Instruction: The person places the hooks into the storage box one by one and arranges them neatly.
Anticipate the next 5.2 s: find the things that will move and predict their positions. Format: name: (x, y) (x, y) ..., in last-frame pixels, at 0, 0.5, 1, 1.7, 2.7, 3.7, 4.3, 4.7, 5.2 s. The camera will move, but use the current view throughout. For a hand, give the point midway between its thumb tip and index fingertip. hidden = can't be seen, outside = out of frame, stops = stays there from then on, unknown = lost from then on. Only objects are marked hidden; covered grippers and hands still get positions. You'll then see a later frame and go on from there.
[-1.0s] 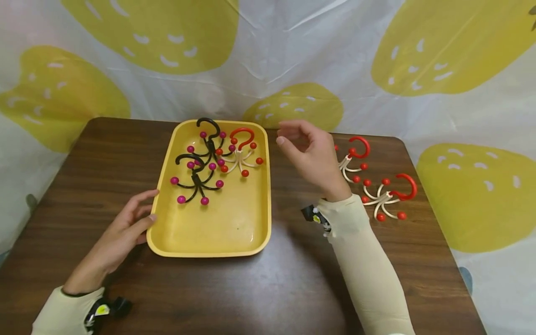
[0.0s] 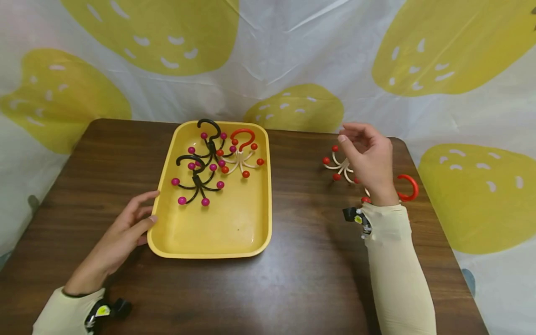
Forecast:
cream hook with red handle and red ball tips: (344, 164) (344, 164) (344, 164) (346, 162) (344, 162) (333, 158) (315, 158) (296, 161) (271, 169)
right hand: (339, 133) (363, 135) (362, 142) (360, 144) (363, 142) (355, 134) (336, 130) (315, 132) (287, 137)

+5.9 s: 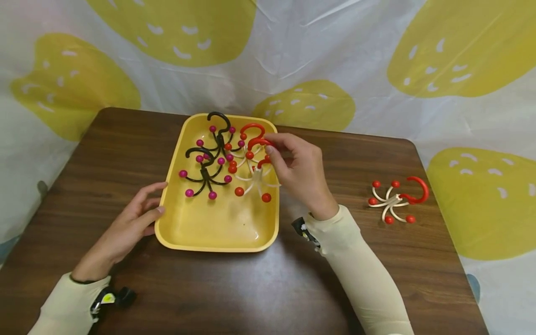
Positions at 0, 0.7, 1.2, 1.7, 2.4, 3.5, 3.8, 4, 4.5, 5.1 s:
cream hook with red handle and red ball tips: (256, 174) (247, 186) stops
right hand: (269, 144) (255, 158) (251, 161) (251, 166) (258, 165) (301, 158) (321, 158) (334, 158) (367, 161) (402, 171)

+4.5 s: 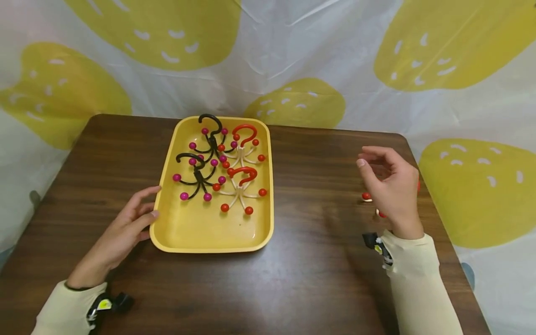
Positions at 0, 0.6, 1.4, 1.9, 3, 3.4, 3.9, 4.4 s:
cream hook with red handle and red ball tips: (374, 198) (374, 198) (386, 194) (385, 194) (375, 190) (359, 188) (343, 183) (327, 179)
right hand: (358, 156) (392, 165) (408, 177) (404, 179) (399, 171) (386, 168) (369, 160) (353, 153)

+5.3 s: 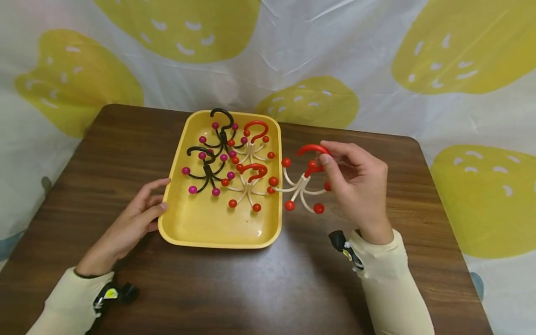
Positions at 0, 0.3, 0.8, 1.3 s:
cream hook with red handle and red ball tips: (304, 181) (293, 184) (267, 191) hidden
right hand: (320, 152) (308, 155) (275, 162) unknown

